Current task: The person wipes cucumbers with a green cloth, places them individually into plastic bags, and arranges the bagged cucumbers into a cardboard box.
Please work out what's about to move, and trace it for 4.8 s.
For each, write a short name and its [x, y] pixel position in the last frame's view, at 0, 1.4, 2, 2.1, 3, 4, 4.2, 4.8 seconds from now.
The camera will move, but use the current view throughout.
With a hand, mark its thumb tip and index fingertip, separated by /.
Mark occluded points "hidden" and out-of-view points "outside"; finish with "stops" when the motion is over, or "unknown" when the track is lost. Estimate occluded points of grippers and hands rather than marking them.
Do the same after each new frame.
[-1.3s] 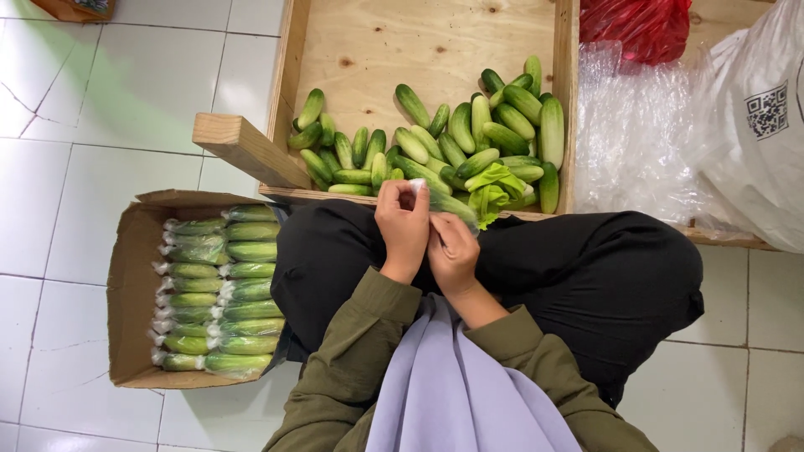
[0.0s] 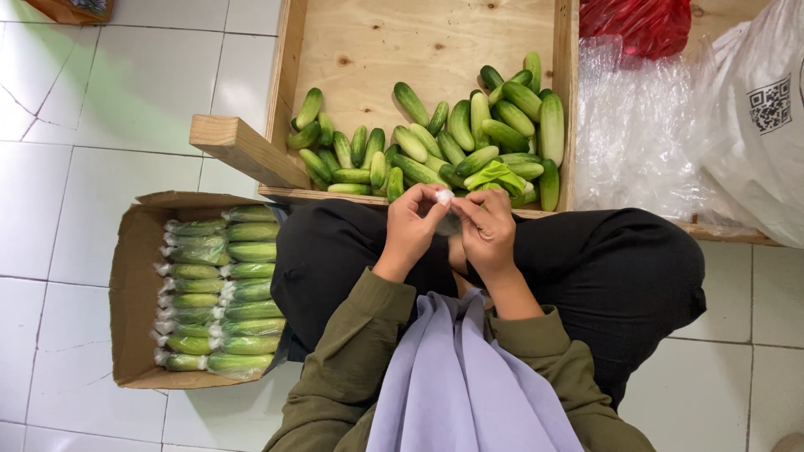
cucumber in knotted plastic bag: [448, 221] [457, 229] [445, 243] [447, 247] [445, 250] [281, 285] [246, 280] [205, 220]
left hand: [447, 199]/[443, 201] [451, 203]/[452, 196] [454, 206]/[454, 199] [458, 209]/[458, 202] [457, 205]/[454, 189] [193, 293]/[183, 288] [174, 326]/[174, 321] [207, 241]/[204, 237]
right hand: [452, 202]/[452, 202] [455, 205]/[459, 200] [456, 204]/[453, 196] [457, 209]/[458, 200] [470, 191]/[470, 187] [270, 323]/[256, 295] [232, 310]/[223, 293] [192, 233]/[199, 223]

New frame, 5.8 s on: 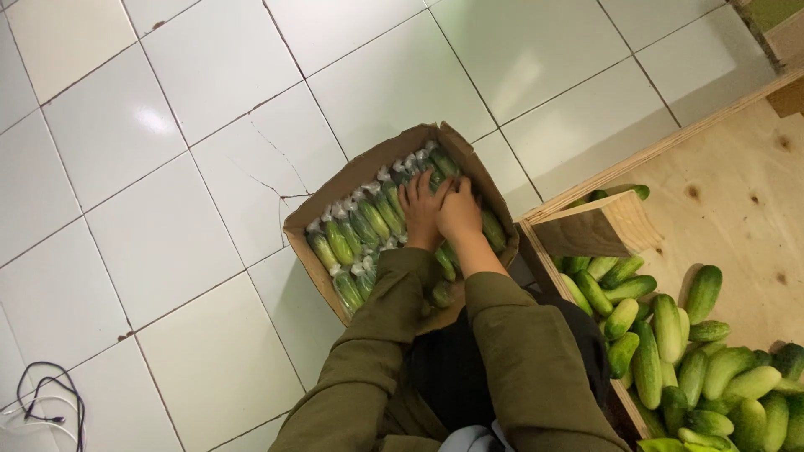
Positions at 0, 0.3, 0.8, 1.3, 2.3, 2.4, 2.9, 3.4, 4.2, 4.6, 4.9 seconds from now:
green cloth: [672, 446] [672, 446] [672, 446] [672, 446] outside [658, 451] outside outside outside outside outside
pale green cucumber: [725, 429] [725, 429] [725, 429] [725, 429] [725, 429] [725, 429] [715, 430] outside outside outside outside
left hand: [451, 204]/[451, 175] [450, 206]/[453, 178] [475, 226]/[478, 207] [718, 419]/[749, 427] outside outside [704, 427]/[696, 409] outside outside outside outside
right hand: [443, 206]/[453, 186] [444, 205]/[449, 192] [475, 265]/[481, 245] [644, 427]/[649, 418] outside outside outside outside outside outside outside

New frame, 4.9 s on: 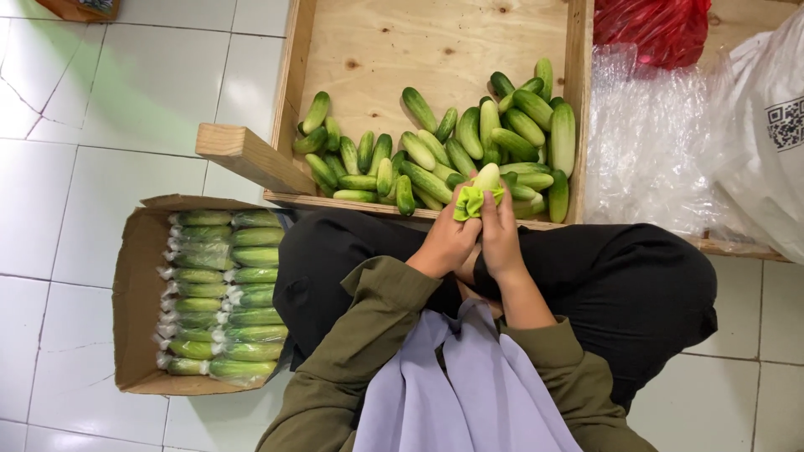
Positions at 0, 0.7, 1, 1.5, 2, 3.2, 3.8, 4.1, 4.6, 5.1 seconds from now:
green cloth: [474, 202] [503, 193] [468, 201] [507, 194] [453, 227] [506, 201] [450, 224] [458, 222] [492, 203] [496, 177]
pale green cucumber: [484, 188] [495, 216] [485, 186] [500, 217] [473, 187] [506, 231] [462, 180] [482, 187] [492, 237] [478, 225]
left hand: [481, 215]/[484, 178] [512, 227]/[485, 189] [499, 222]/[491, 194] [508, 230]/[490, 205] [455, 184]/[461, 156] [508, 228]/[503, 219] [442, 176]/[455, 166] [463, 185]/[476, 179] [488, 217]/[490, 225] [465, 193]/[484, 187]
right hand: [488, 194]/[491, 172] [520, 171]/[494, 181] [506, 194]/[489, 182] [542, 179]/[517, 181] [472, 210]/[486, 177] [539, 181]/[522, 187] [473, 222]/[483, 174] [481, 209]/[489, 177] [527, 193]/[510, 185] [494, 197]/[492, 173]

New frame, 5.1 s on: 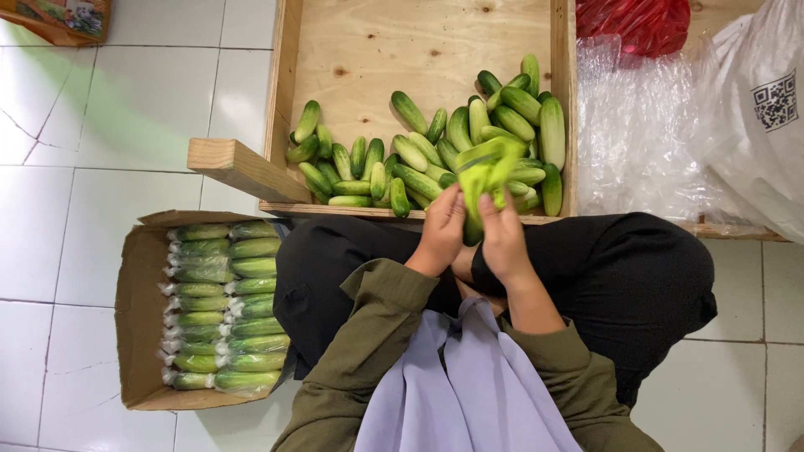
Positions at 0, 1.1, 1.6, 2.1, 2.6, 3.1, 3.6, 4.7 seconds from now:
green cloth: [486, 175] [485, 187] [490, 180] [438, 204] [458, 203] [483, 184] [490, 193] [472, 195]
pale green cucumber: [472, 223] [457, 220] [460, 203] [442, 169] [459, 177] hidden hidden hidden
left hand: [457, 192]/[475, 185] [452, 187]/[477, 176] [448, 186]/[469, 186] [426, 182]/[442, 172] [437, 180]/[457, 178] [463, 192]/[478, 201] [478, 198]/[482, 191] [471, 200]/[478, 199]
right hand: [485, 194]/[482, 171] [477, 192]/[459, 216] [498, 189]/[504, 165] [448, 219]/[458, 186] [451, 214]/[455, 204] [482, 196]/[482, 187] [508, 173]/[495, 172] [497, 192]/[514, 165]

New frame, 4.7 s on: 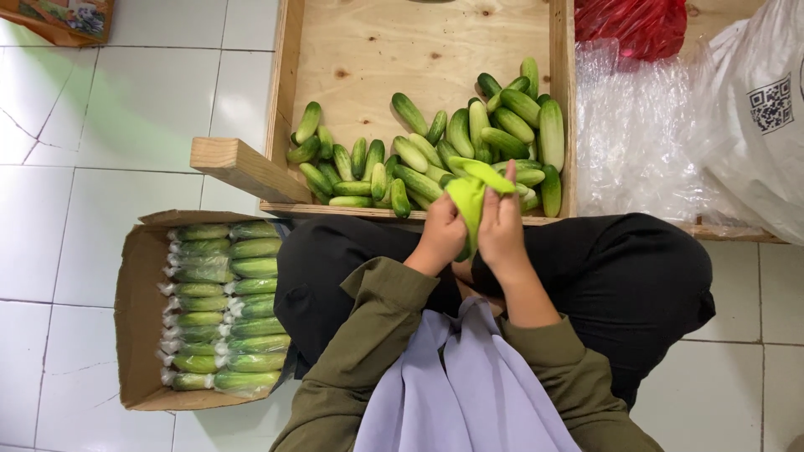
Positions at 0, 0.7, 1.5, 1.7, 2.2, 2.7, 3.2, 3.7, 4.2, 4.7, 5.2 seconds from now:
pale green cucumber: hidden [449, 240] [550, 260] [555, 264] [563, 260] [592, 257] [629, 202] [602, 167] [613, 153] [531, 186] [575, 175]
clear plastic bag: hidden hidden hidden hidden hidden [647, 101] [565, 182] [524, 170] [530, 173] [457, 219] [464, 213]
left hand: [471, 200]/[478, 199] [452, 206]/[446, 224] [598, 178]/[587, 186] [610, 157]/[598, 144] [607, 156]/[595, 131] [625, 152]/[622, 153] [547, 202]/[551, 206] [484, 205]/[487, 198] [479, 246]/[480, 216] [478, 197]/[471, 174] [476, 196]/[471, 195]
right hand: [497, 191]/[514, 165] [486, 220]/[510, 196] [536, 275]/[538, 264] [545, 280]/[545, 257] [553, 274]/[551, 251] [574, 267]/[580, 247] [577, 204]/[605, 200] [542, 174]/[577, 168] [559, 162]/[594, 153] [483, 203]/[509, 186] [562, 208]/[584, 163]

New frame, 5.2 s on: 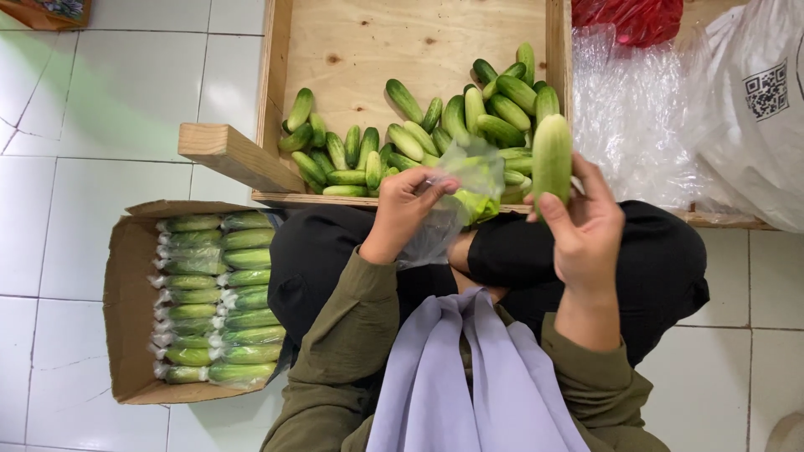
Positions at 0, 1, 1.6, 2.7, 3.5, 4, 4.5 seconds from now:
pale green cucumber: [551, 164] [501, 209] [453, 216] [416, 190] [414, 194] [443, 215] [448, 231]
clear plastic bag: [450, 201] [451, 243] [448, 255] [397, 141] [413, 143] [478, 165] [487, 188]
left hand: [461, 184]/[456, 184] [487, 241]/[485, 191] [480, 229]/[475, 209] [420, 165]/[420, 159] [424, 170]/[427, 167] [470, 207]/[467, 207] [478, 225]/[467, 228]
right hand: [539, 195]/[560, 153] [489, 218]/[516, 186] [472, 212]/[476, 205] [463, 222]/[472, 201] [472, 213]/[478, 179] [484, 181]/[486, 167] [469, 194]/[473, 176]

